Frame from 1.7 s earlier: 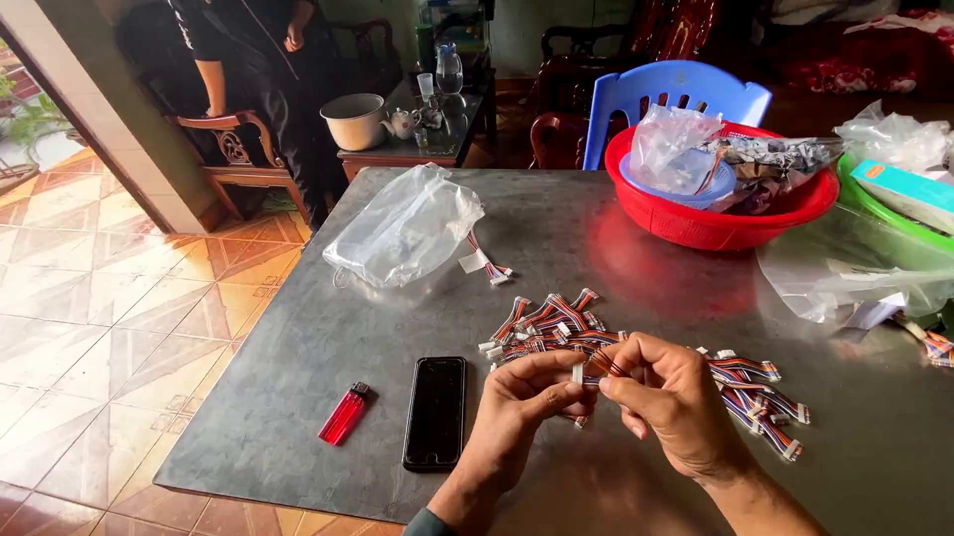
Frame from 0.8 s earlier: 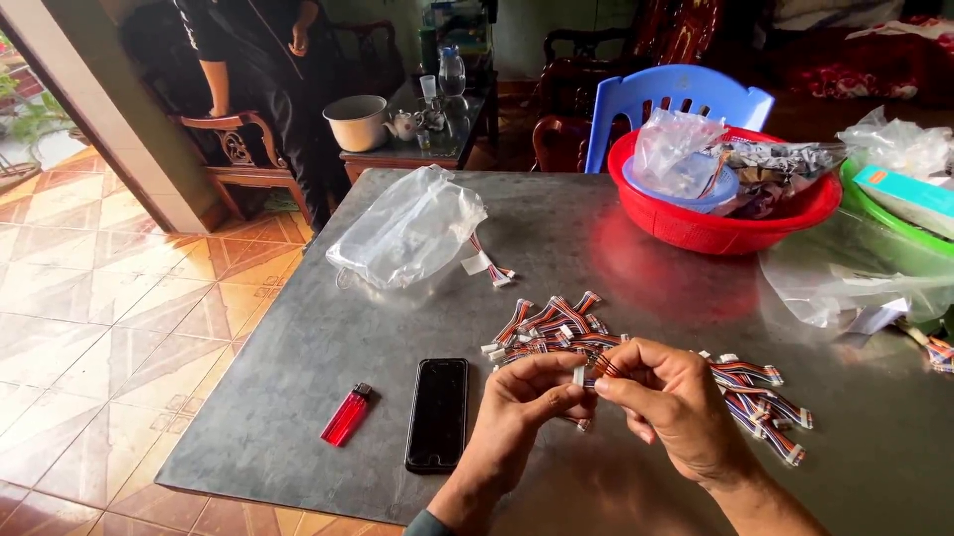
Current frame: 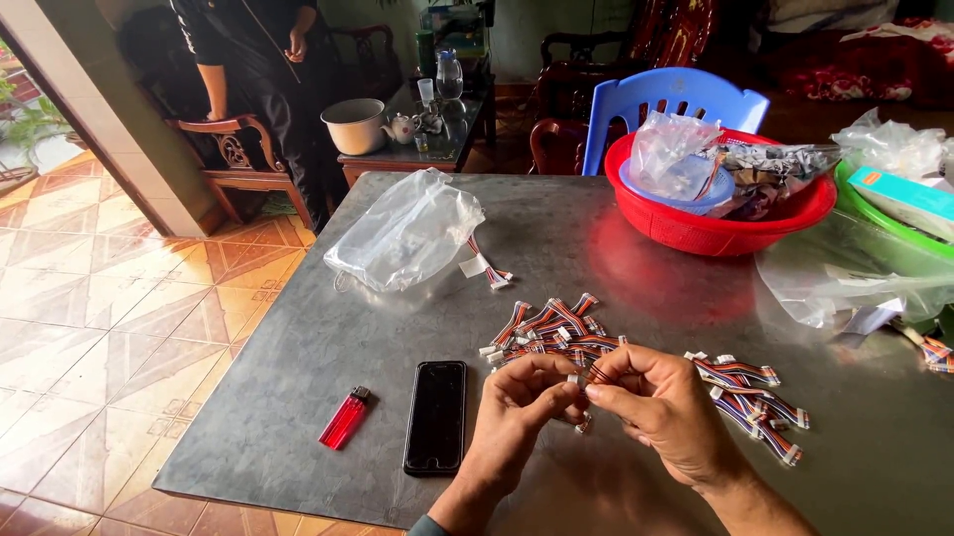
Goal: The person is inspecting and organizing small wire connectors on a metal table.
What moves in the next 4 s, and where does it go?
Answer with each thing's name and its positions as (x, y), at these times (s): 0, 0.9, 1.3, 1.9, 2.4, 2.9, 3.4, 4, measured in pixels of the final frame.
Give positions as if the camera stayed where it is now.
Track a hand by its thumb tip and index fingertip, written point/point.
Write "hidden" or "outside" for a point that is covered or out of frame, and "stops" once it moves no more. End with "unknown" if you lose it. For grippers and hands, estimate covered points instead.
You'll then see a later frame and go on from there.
right hand: (590, 390)/(594, 396) (605, 384)/(609, 391) (608, 391)/(615, 397) (603, 387)/(615, 398) (598, 387)/(600, 394) (598, 381)/(595, 385) (600, 384)/(598, 389) (606, 386)/(622, 397)

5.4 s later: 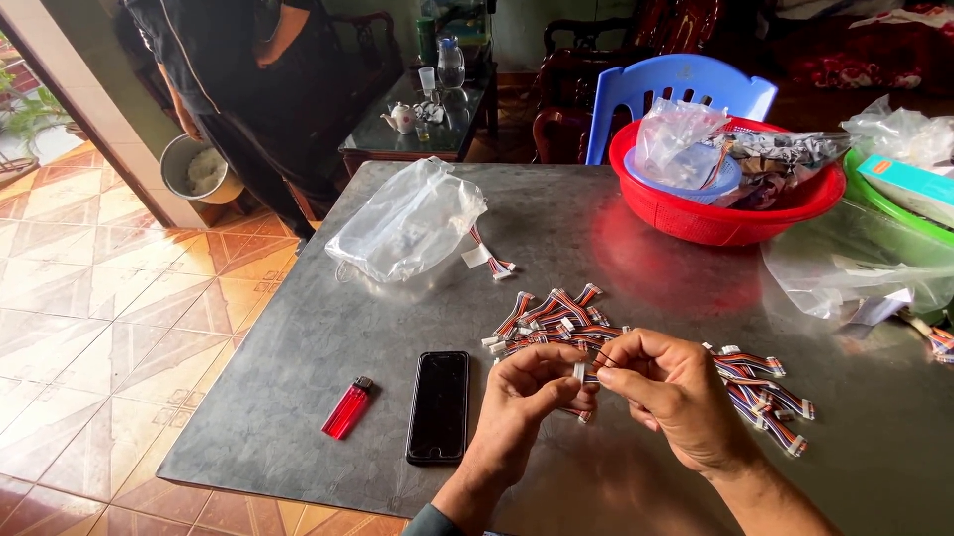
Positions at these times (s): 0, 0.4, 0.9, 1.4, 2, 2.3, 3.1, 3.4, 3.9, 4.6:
right hand: (603, 373)/(602, 376) (606, 372)/(607, 382) (609, 374)/(623, 386) (606, 371)/(609, 385) (603, 373)/(603, 373) (602, 373)/(604, 380) (610, 377)/(623, 384) (612, 378)/(628, 384) (609, 378)/(626, 386) (603, 378)/(610, 384)

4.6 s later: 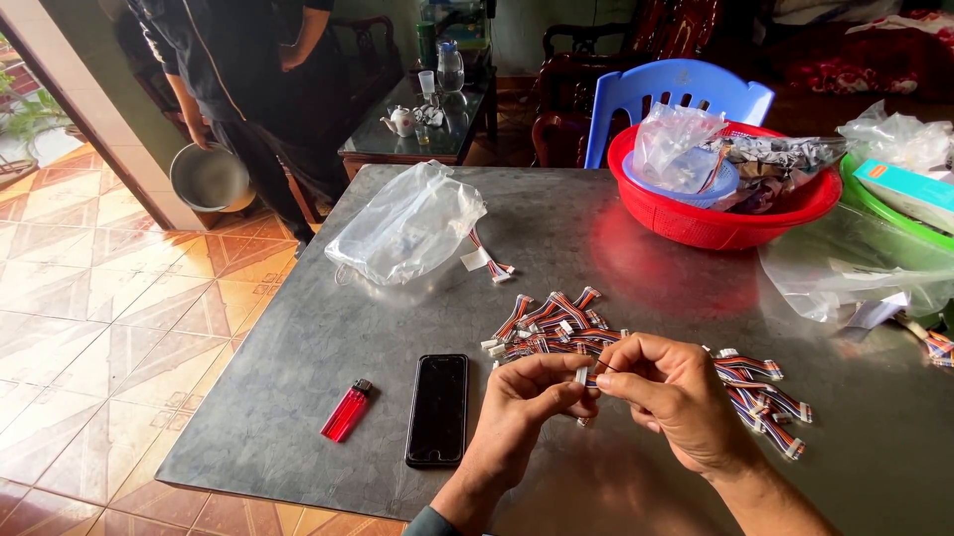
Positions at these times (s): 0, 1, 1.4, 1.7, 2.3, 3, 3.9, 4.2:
multicolored wire harness with white connectors: (595, 377) (595, 376) (597, 377) (596, 377) (595, 377) (625, 352) (721, 360) (721, 360)
left hand: (582, 385)/(593, 366) (582, 377)/(592, 373) (580, 382)/(592, 361) (580, 382)/(591, 360) (580, 380)/(594, 360) (516, 361)/(540, 346) (518, 362)/(539, 349) (523, 365)/(538, 344)
right hand: (602, 381)/(609, 387) (605, 375)/(609, 385) (611, 377)/(620, 388) (607, 378)/(619, 390) (603, 374)/(605, 382) (619, 355)/(624, 365) (593, 432)/(601, 421) (596, 426)/(593, 425)

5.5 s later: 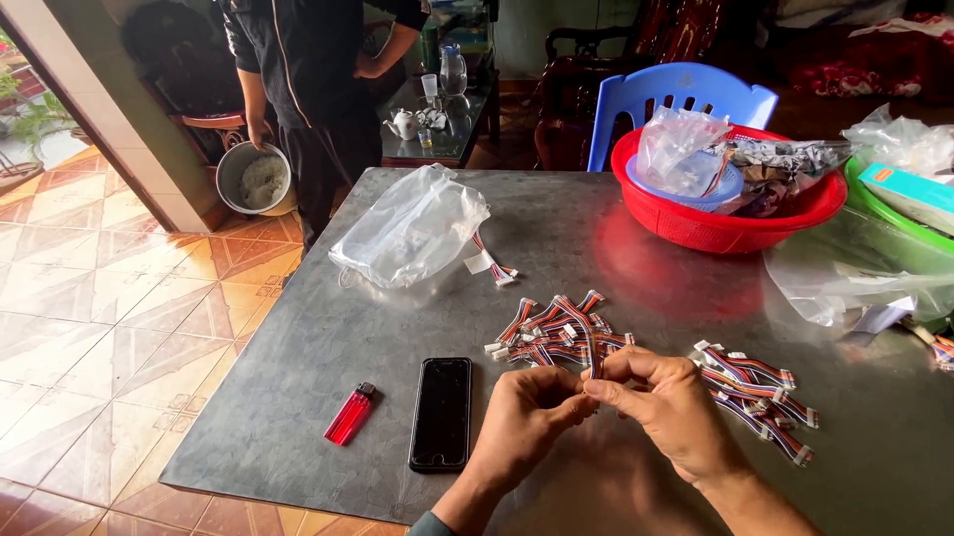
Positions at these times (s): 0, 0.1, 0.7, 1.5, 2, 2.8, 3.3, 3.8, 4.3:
multicolored wire harness with white connectors: (592, 362) (590, 365) (596, 373) (586, 411) (608, 370) (595, 367) (593, 352) (593, 355) (598, 361)
left hand: (599, 394)/(591, 408) (596, 396)/(587, 410) (595, 408)/(589, 414) (582, 380)/(573, 388) (600, 401)/(597, 408) (598, 395)/(589, 403) (587, 382)/(589, 389) (585, 379)/(587, 393) (588, 387)/(589, 398)
right hand: (586, 385)/(586, 391) (581, 388)/(585, 394) (583, 396)/(588, 402) (573, 400)/(583, 414) (593, 376)/(607, 389) (625, 349)/(613, 348) (586, 377)/(583, 381) (586, 379)/(585, 375) (590, 375)/(589, 374)

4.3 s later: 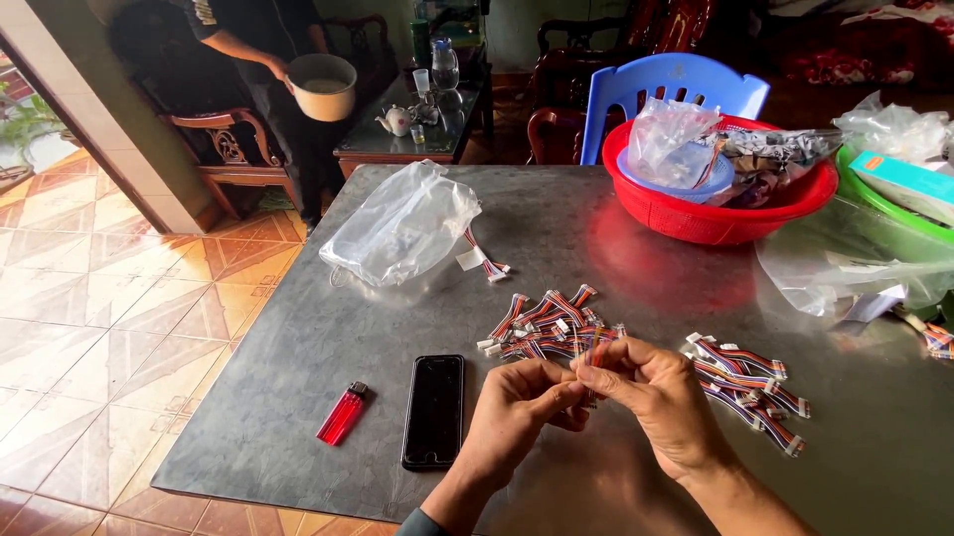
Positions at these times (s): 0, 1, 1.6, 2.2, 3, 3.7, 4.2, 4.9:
multicolored wire harness with white connectors: (587, 357) (640, 344) (622, 349) (613, 355) (606, 358) (598, 361) stops
small white plastic connector housing: hidden hidden (557, 356) (570, 357) (570, 364) (564, 364) (567, 367) (574, 367)
left hand: (582, 383)/(583, 394) (536, 395)/(525, 398) (563, 362)/(564, 346) (567, 368)/(573, 340) (571, 375)/(575, 348) (569, 368)/(566, 362) (572, 366)/(573, 376) (576, 379)/(578, 354)
right hand: (585, 371)/(583, 369) (622, 341)/(627, 351) (605, 361)/(599, 362) (596, 372)/(586, 365) (590, 373)/(581, 377) (586, 369)/(584, 380) (592, 371)/(594, 373) (601, 376)/(613, 384)

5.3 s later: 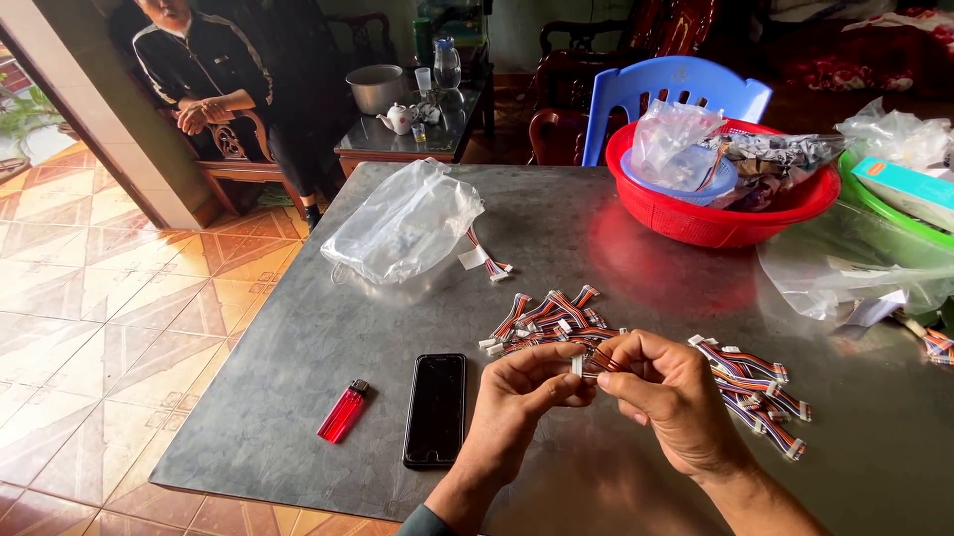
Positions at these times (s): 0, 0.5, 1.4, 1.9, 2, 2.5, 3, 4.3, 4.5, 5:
left hand: (579, 378)/(584, 351) (579, 378)/(586, 350) (579, 377)/(580, 355) (574, 367)/(574, 370) (573, 364)/(574, 372) (581, 384)/(584, 361) (583, 381)/(588, 357) (576, 375)/(574, 365) (577, 373)/(571, 368) (571, 363)/(572, 373)
right hand: (604, 379)/(617, 388) (604, 381)/(618, 390) (591, 379)/(589, 383) (588, 373)/(586, 382) (589, 374)/(584, 381) (605, 372)/(601, 376) (602, 378)/(605, 383) (591, 377)/(591, 387) (591, 374)/(592, 385) (590, 376)/(582, 386)

